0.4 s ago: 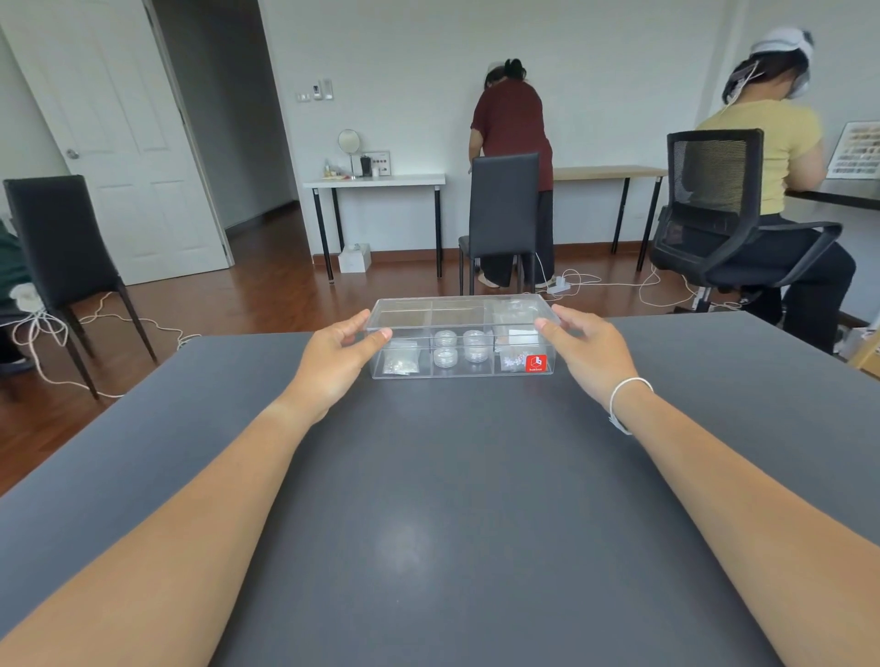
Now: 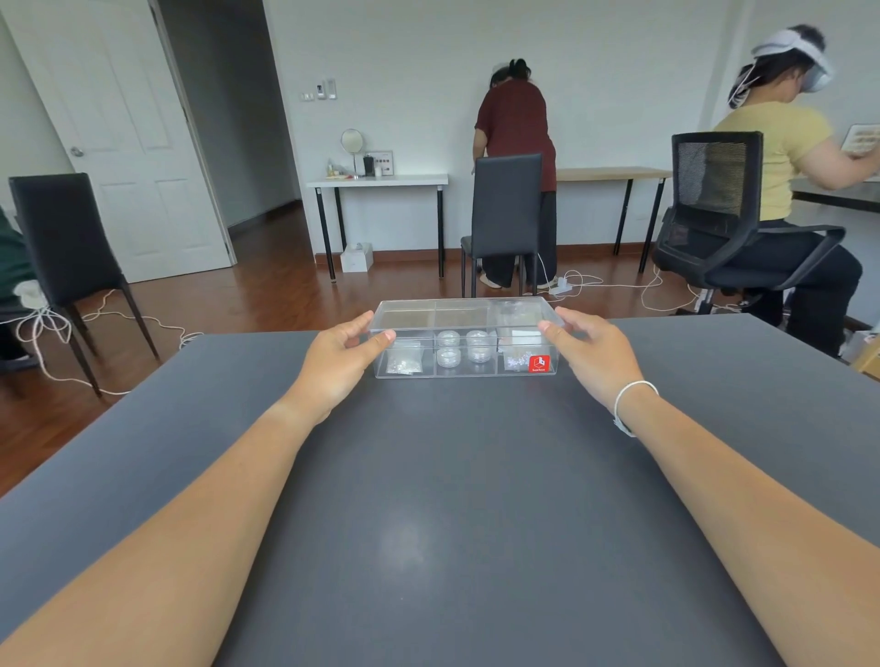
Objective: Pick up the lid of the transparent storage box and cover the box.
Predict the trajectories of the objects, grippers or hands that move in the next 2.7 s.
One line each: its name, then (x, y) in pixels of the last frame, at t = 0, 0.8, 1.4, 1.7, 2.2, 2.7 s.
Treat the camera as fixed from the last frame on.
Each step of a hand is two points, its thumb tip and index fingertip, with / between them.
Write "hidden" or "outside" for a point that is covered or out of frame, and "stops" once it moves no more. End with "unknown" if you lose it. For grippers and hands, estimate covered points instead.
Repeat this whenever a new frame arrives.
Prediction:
left hand: (392, 330)/(373, 308) (392, 337)/(374, 313) (392, 340)/(371, 314) (393, 356)/(369, 319) (392, 391)/(367, 354) (417, 432)/(398, 391)
right hand: (546, 318)/(556, 301) (543, 323)/(553, 303) (543, 329)/(555, 308) (543, 347)/(553, 323) (534, 389)/(559, 359) (528, 431)/(544, 392)

